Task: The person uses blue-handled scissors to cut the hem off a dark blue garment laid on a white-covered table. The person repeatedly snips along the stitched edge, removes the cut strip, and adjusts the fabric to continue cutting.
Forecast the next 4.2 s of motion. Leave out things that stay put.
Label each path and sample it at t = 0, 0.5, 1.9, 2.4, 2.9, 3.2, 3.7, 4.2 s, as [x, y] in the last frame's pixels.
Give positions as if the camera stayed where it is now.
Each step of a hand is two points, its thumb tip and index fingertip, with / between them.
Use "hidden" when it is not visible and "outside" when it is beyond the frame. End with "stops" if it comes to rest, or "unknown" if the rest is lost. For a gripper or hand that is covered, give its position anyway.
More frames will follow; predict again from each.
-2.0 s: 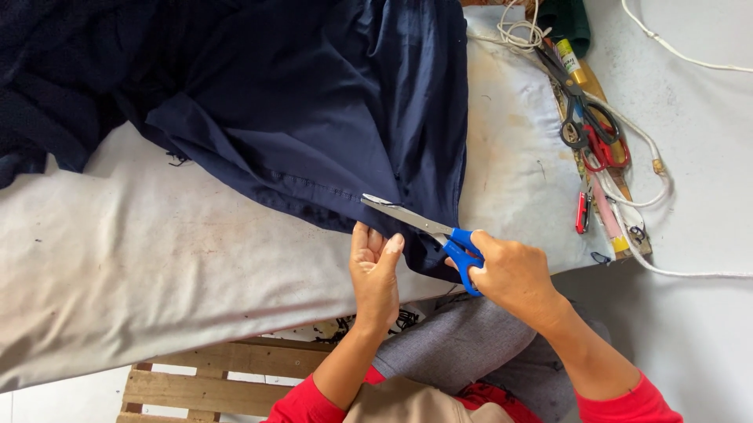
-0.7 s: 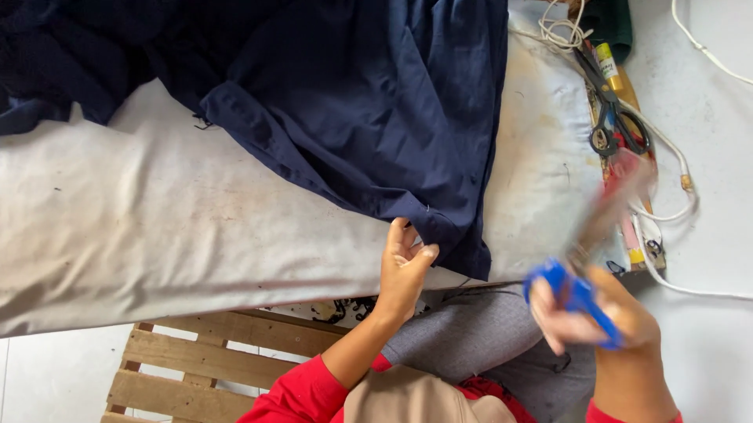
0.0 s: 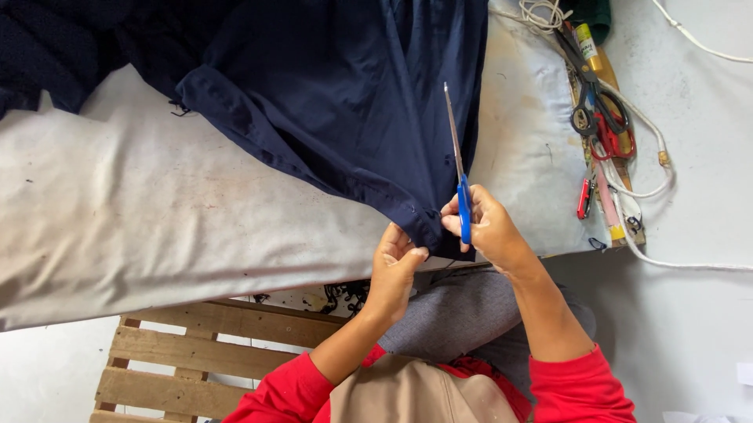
blue-handled scissors: [461, 179] [478, 203] [445, 185] [658, 159] [710, 133] [631, 159] [557, 209] [545, 213]
dark blue garment: [359, 106] [360, 102] [349, 85] [397, 112] [440, 86] [371, 56] [371, 98] [368, 89]
left hand: [428, 249]/[417, 208] [415, 234]/[419, 226] [430, 207]/[430, 212] [273, 146]/[286, 132] [178, 40]/[188, 53] outside/[77, 18] [186, 121]/[176, 135] [230, 122]/[244, 126]
right hand: [440, 222]/[451, 208] [452, 255]/[460, 235] [431, 215]/[441, 205] [593, 194]/[617, 180] [653, 164]/[677, 149] [598, 192]/[619, 178] [535, 239]/[551, 238] [520, 237]/[535, 225]

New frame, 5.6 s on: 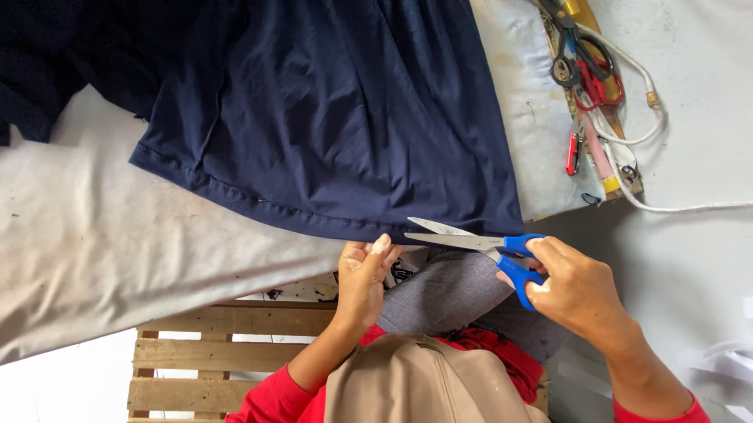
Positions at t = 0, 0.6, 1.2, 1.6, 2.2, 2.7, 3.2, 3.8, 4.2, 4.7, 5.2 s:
blue-handled scissors: [488, 246] [466, 234] [456, 236] [437, 232] [432, 230] [423, 232] [423, 233] [409, 228] [393, 224] [377, 215] [368, 210]
dark blue garment: [347, 112] [351, 107] [352, 112] [358, 116] [353, 119] [357, 118] [356, 119] [362, 118] [362, 116] [361, 116] [368, 121]
left hand: [384, 237]/[378, 235] [374, 239]/[371, 224] [350, 238]/[349, 224] [351, 243]/[347, 229] [345, 243]/[333, 219] [342, 244]/[327, 220] [344, 244]/[325, 219] [331, 239]/[312, 216] [331, 238]/[312, 216] [324, 230]/[303, 208] [313, 222]/[289, 200]
right hand: [510, 269]/[525, 255] [500, 262]/[499, 234] [492, 258]/[491, 233] [474, 252]/[477, 229] [471, 248]/[470, 229] [457, 248]/[460, 238] [459, 250]/[462, 245] [441, 245]/[451, 245] [430, 240]/[434, 238] [414, 235]/[419, 231] [400, 231]/[409, 223]

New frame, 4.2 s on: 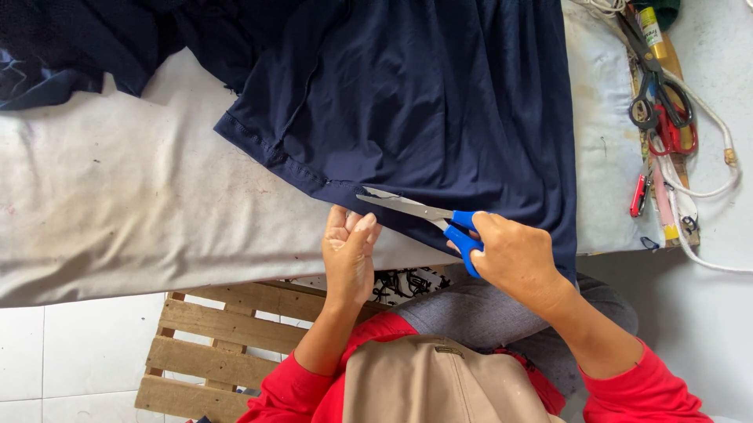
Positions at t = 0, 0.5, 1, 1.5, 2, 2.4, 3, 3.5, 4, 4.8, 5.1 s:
blue-handled scissors: [438, 216] [423, 205] [416, 197] [415, 196] [411, 190] [396, 183] [387, 178] [374, 175] stops
dark blue garment: [424, 106] [424, 106] [426, 113] [428, 116] [432, 115] [433, 116] [432, 108] [452, 88] stops
left hand: [371, 220]/[354, 196] [365, 211]/[347, 187] [355, 201]/[334, 177] [346, 191]/[323, 165] [351, 192]/[321, 163] [353, 192]/[322, 160] [337, 182]/[308, 155] [344, 185]/[301, 149] [330, 172]/[298, 145] [331, 171]/[294, 140] [326, 167]/[303, 143]
right hand: [472, 238]/[477, 236] [457, 231]/[463, 227] [443, 225]/[454, 218] [450, 220]/[455, 218] [446, 212]/[451, 212] [427, 205]/[436, 205] [421, 199]/[434, 202] [409, 199]/[419, 196] [400, 197]/[413, 193] [405, 199]/[418, 193] [392, 202]/[413, 194]

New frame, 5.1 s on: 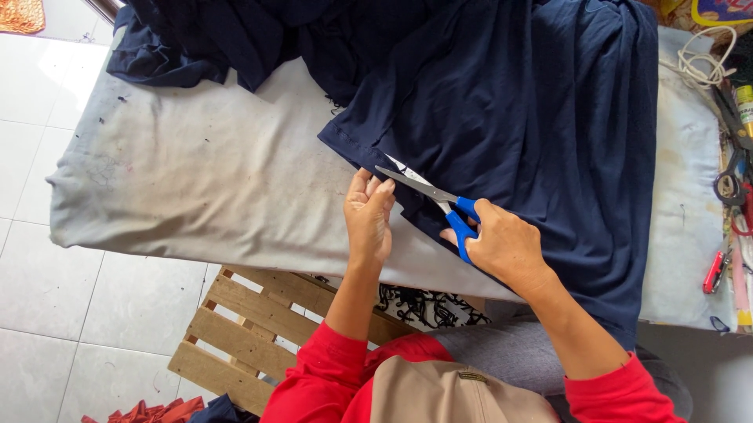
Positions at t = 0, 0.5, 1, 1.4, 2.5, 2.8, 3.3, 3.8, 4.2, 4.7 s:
blue-handled scissors: [441, 197] [447, 194] [455, 193] [452, 193] [442, 182] [536, 168] [728, 101] [684, 148] stops
dark blue garment: [520, 132] [520, 132] [518, 131] [515, 135] [518, 150] [514, 135] [553, 66] [522, 105] [530, 110] [546, 116]
left hand: [395, 183]/[376, 158] [406, 185]/[379, 151] [419, 190]/[392, 154] [416, 191]/[391, 154] [403, 203]/[386, 167] [338, 177]/[323, 152] [316, 260]/[319, 241] [370, 267]/[378, 253] [388, 231]/[395, 216] [384, 197]/[390, 175]
right hand: [451, 227]/[471, 224] [469, 226]/[477, 224] [468, 218]/[483, 221] [474, 221]/[479, 220] [443, 232]/[444, 238] [523, 210]/[524, 209] [725, 132]/[748, 134] [433, 170]/[432, 149] [495, 142]/[488, 137] [504, 197]/[492, 196]

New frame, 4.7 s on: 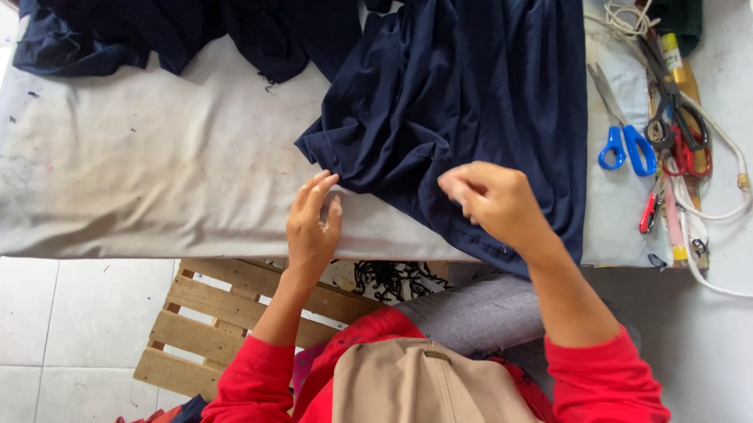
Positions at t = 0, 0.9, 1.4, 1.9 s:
dark blue garment: [476, 106] [493, 126] [448, 165] [450, 139]
left hand: [335, 198]/[337, 176] [298, 191]/[294, 181] [202, 213]/[196, 202] [378, 249]/[385, 220]
right hand: [447, 188]/[436, 188] [397, 254]/[400, 232] [559, 258]/[555, 253] [464, 360]/[471, 366]

